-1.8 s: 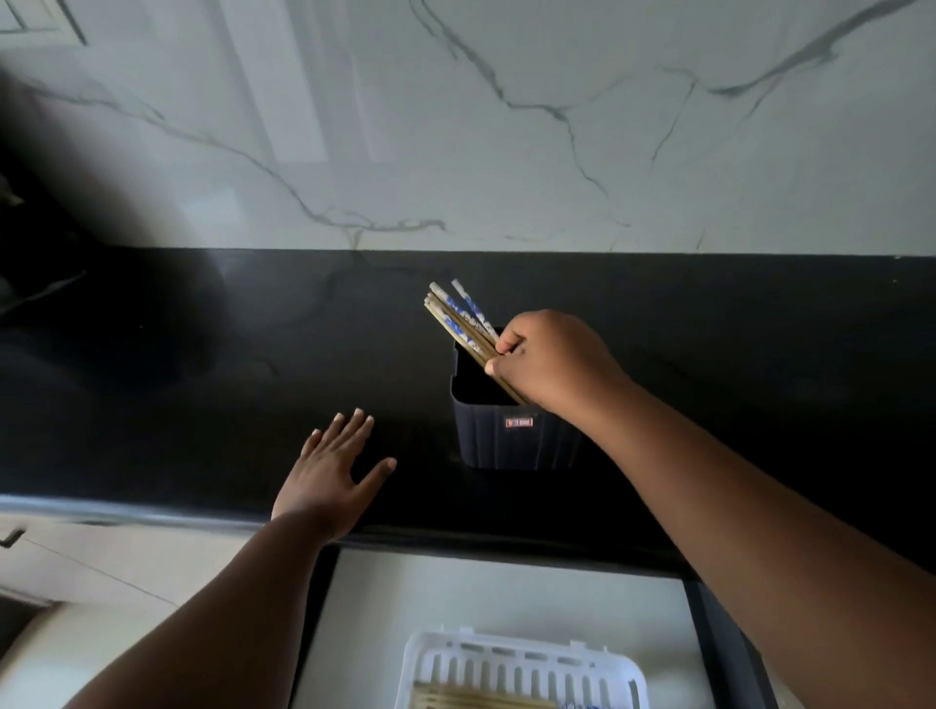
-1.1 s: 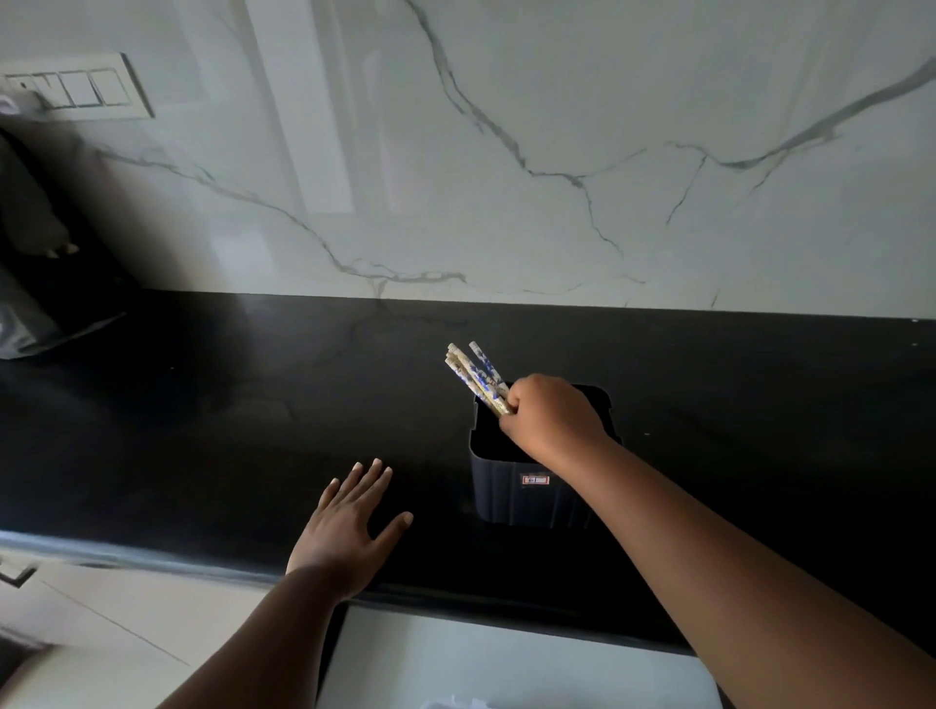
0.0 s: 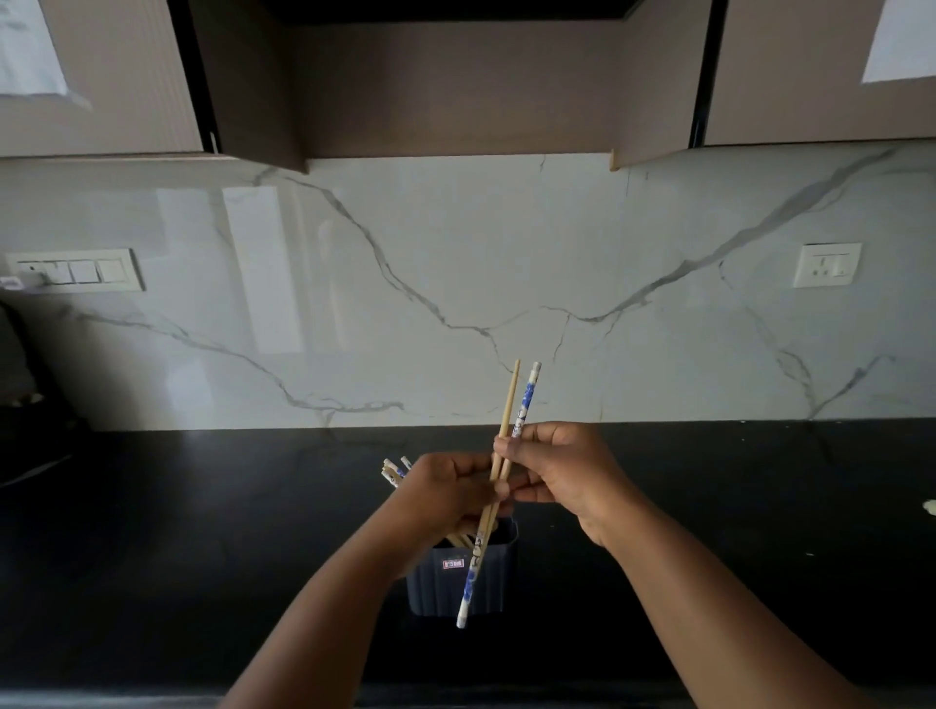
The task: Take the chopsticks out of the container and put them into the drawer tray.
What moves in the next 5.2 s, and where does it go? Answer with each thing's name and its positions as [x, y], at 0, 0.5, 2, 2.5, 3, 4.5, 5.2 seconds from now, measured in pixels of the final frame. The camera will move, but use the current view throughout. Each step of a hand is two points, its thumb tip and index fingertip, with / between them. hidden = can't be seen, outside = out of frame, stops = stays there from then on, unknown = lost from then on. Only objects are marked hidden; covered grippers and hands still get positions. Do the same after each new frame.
pair of blue-patterned wooden chopsticks: [496, 482] [492, 508] [468, 518] [449, 600] outside hidden hidden
left hand: [505, 489]/[512, 474] [482, 494]/[503, 491] [473, 498]/[481, 490] [372, 469]/[386, 503] [383, 605]/[355, 550] [387, 618]/[363, 564] [384, 615]/[359, 563]
right hand: [497, 442]/[492, 450] [520, 500]/[487, 480] [465, 582]/[464, 584] [489, 685]/[495, 697] outside [460, 609]/[451, 612] [428, 508]/[434, 499]

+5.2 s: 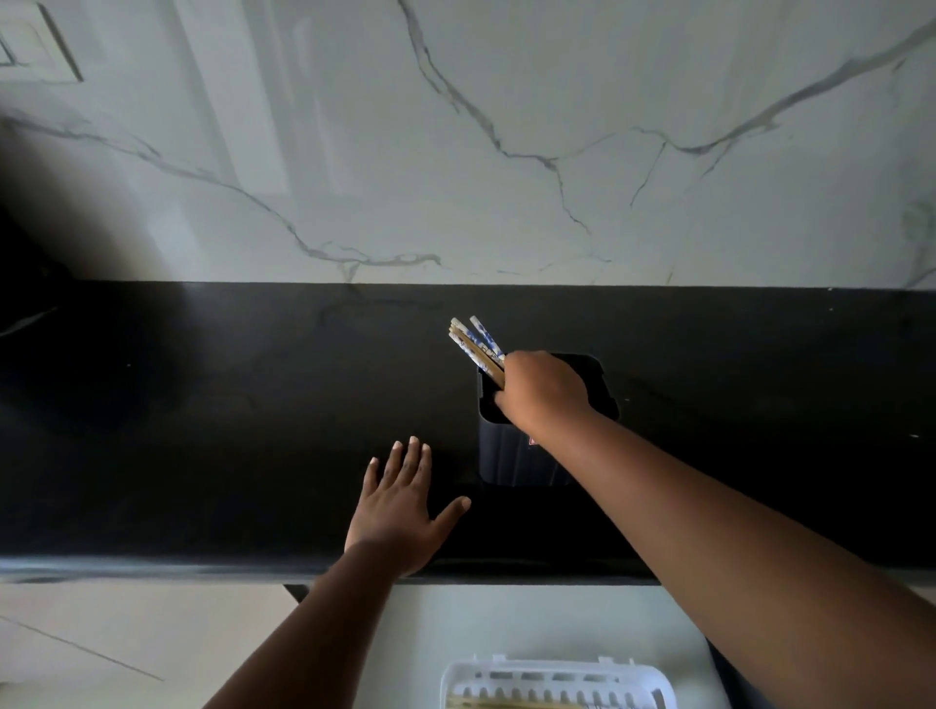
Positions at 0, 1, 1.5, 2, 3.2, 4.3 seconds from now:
pair of blue-patterned wooden chopsticks: [499, 374] [576, 287] [615, 369] [628, 324] [595, 385] [540, 690]
left hand: [462, 494]/[422, 437] [449, 419]/[430, 386] [616, 378]/[629, 363] [599, 343]/[599, 327] [591, 368]/[606, 373] [456, 490]/[418, 446]
right hand: [507, 384]/[512, 374] [570, 275]/[570, 282] [607, 327]/[604, 338] [690, 301]/[654, 280] [640, 354]/[633, 311] [536, 691]/[547, 700]

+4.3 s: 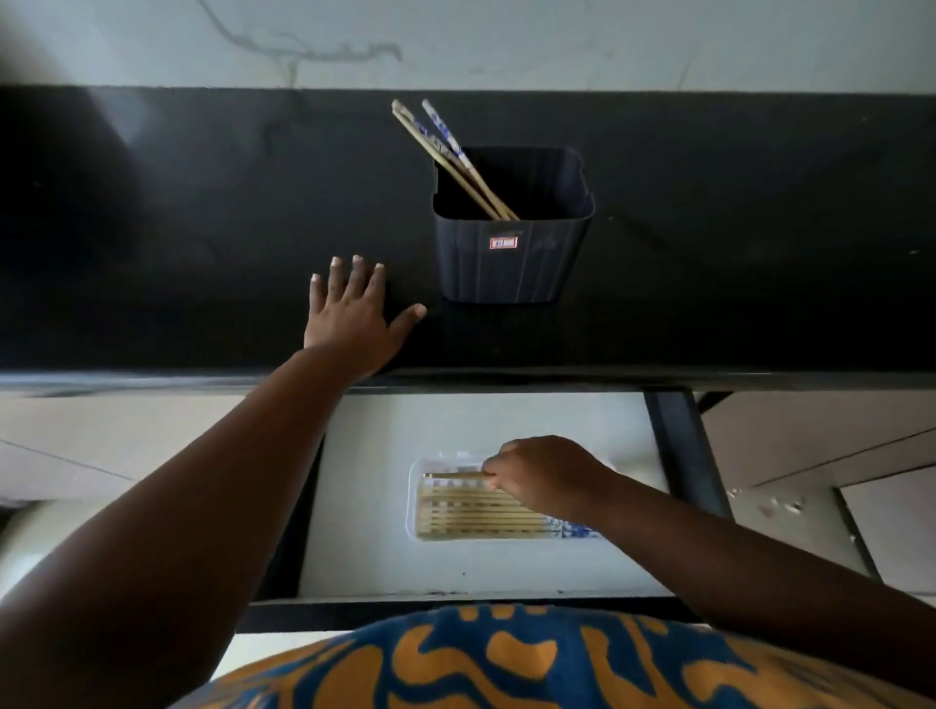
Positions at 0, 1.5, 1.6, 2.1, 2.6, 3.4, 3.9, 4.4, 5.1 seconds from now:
pair of blue-patterned wooden chopsticks: [465, 181] [465, 181] [465, 181] [465, 181] [465, 181] [482, 194] [474, 188] [472, 190] [533, 68]
left hand: [417, 305]/[376, 263] [415, 298]/[377, 256] [415, 298]/[377, 257] [415, 297]/[377, 257] [418, 297]/[379, 251] [427, 317]/[404, 254] [430, 315]/[405, 251] [432, 317]/[407, 252] [390, 163]/[396, 152]
right hand: [492, 477]/[503, 484] [510, 486]/[494, 478] [507, 485]/[493, 475] [515, 496]/[499, 481] [479, 440]/[464, 432] [488, 185]/[502, 177] [479, 190]/[493, 195] [489, 194]/[486, 201] outside

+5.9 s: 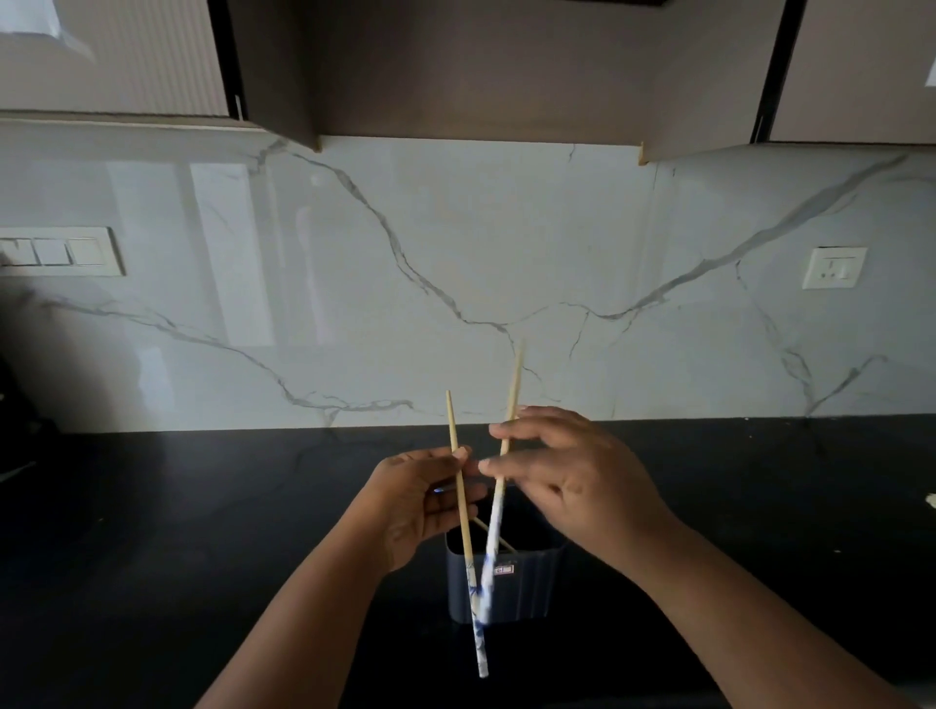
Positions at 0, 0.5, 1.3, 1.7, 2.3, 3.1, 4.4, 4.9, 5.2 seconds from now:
pair of blue-patterned wooden chopsticks: [483, 509] [479, 537] [476, 551] [480, 557] outside outside hidden hidden hidden
single blue-patterned wooden chopstick: [488, 529] [488, 529] [488, 529] [488, 529] [488, 529] [488, 529] [462, 511] [520, 417] [506, 428]
left hand: [467, 459]/[477, 463] [466, 468]/[486, 467] [467, 484]/[484, 478] [467, 495]/[477, 489] [416, 622]/[381, 573] [418, 639]/[386, 586] [415, 636]/[382, 582] [409, 594]/[386, 560] [473, 479]/[479, 433]
right hand: [509, 475]/[486, 463] [509, 541]/[472, 534] [512, 520]/[487, 496] [482, 596]/[482, 586] outside outside [474, 528]/[477, 531] [510, 421]/[512, 428] [500, 418]/[499, 428]

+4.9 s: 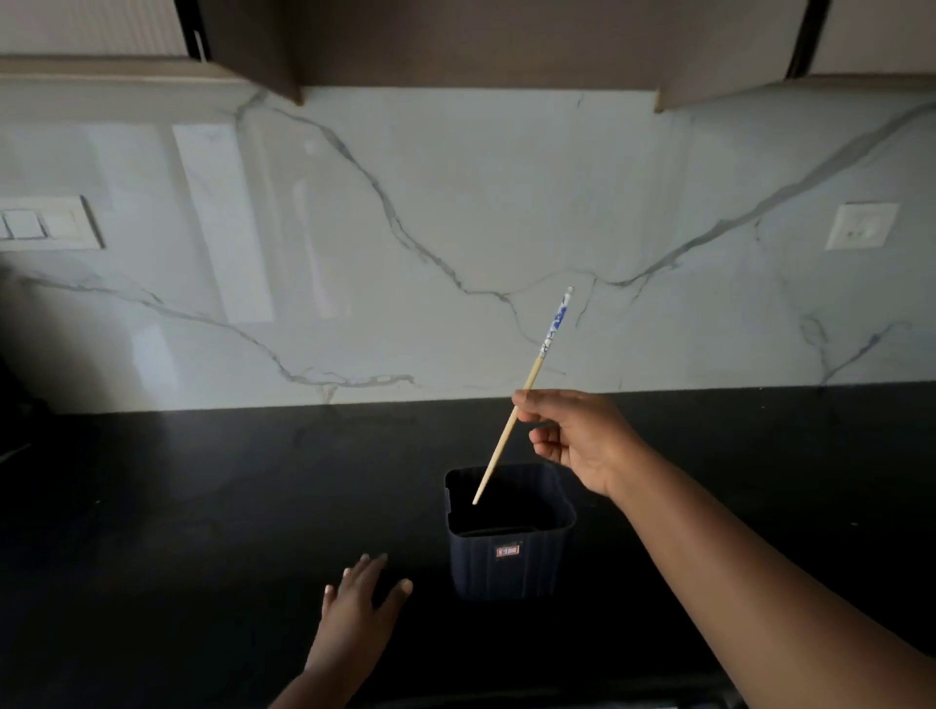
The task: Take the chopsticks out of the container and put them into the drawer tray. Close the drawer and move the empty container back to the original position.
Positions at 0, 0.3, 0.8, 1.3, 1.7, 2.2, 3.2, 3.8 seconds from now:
single blue-patterned wooden chopstick: [522, 396] [509, 410] [473, 419] [509, 582] outside outside hidden hidden
left hand: [410, 579]/[386, 544] [473, 463]/[478, 415] [469, 396]/[467, 387] [451, 422]/[445, 454] [429, 566]/[412, 527] [447, 617]/[410, 565] outside outside
right hand: [512, 400]/[514, 408] [501, 398]/[500, 409] [509, 426]/[517, 435] [503, 593]/[504, 584] outside outside outside outside

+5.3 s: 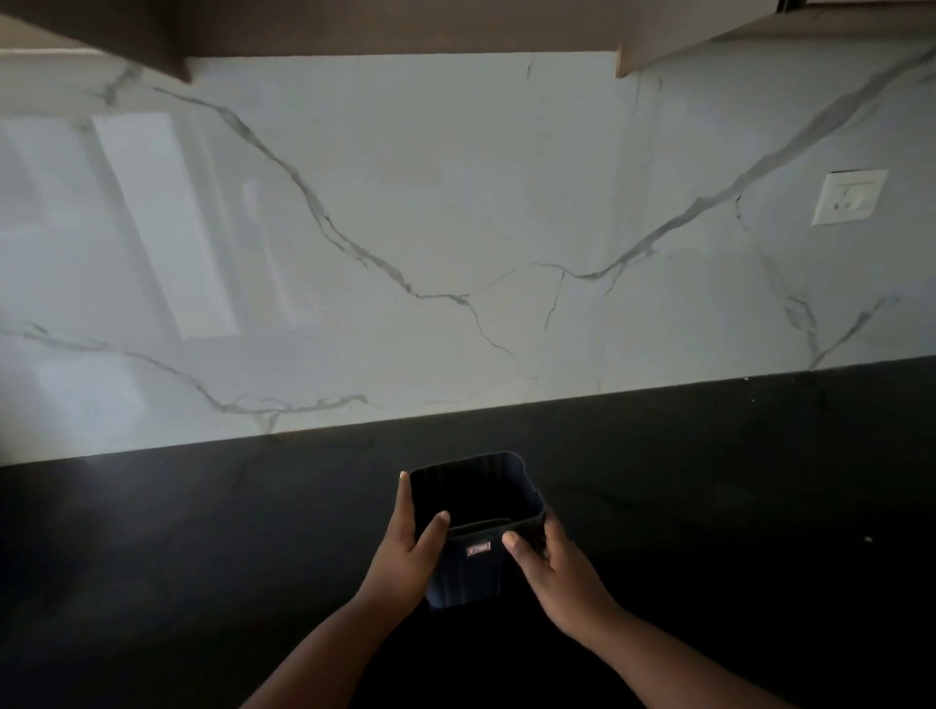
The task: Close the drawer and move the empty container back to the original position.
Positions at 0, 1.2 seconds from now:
dark ribbed plastic container: [477, 531] [452, 484]
left hand: [445, 515]/[405, 470] [418, 265]/[387, 171]
right hand: [504, 535]/[526, 496] [460, 281]/[499, 200]

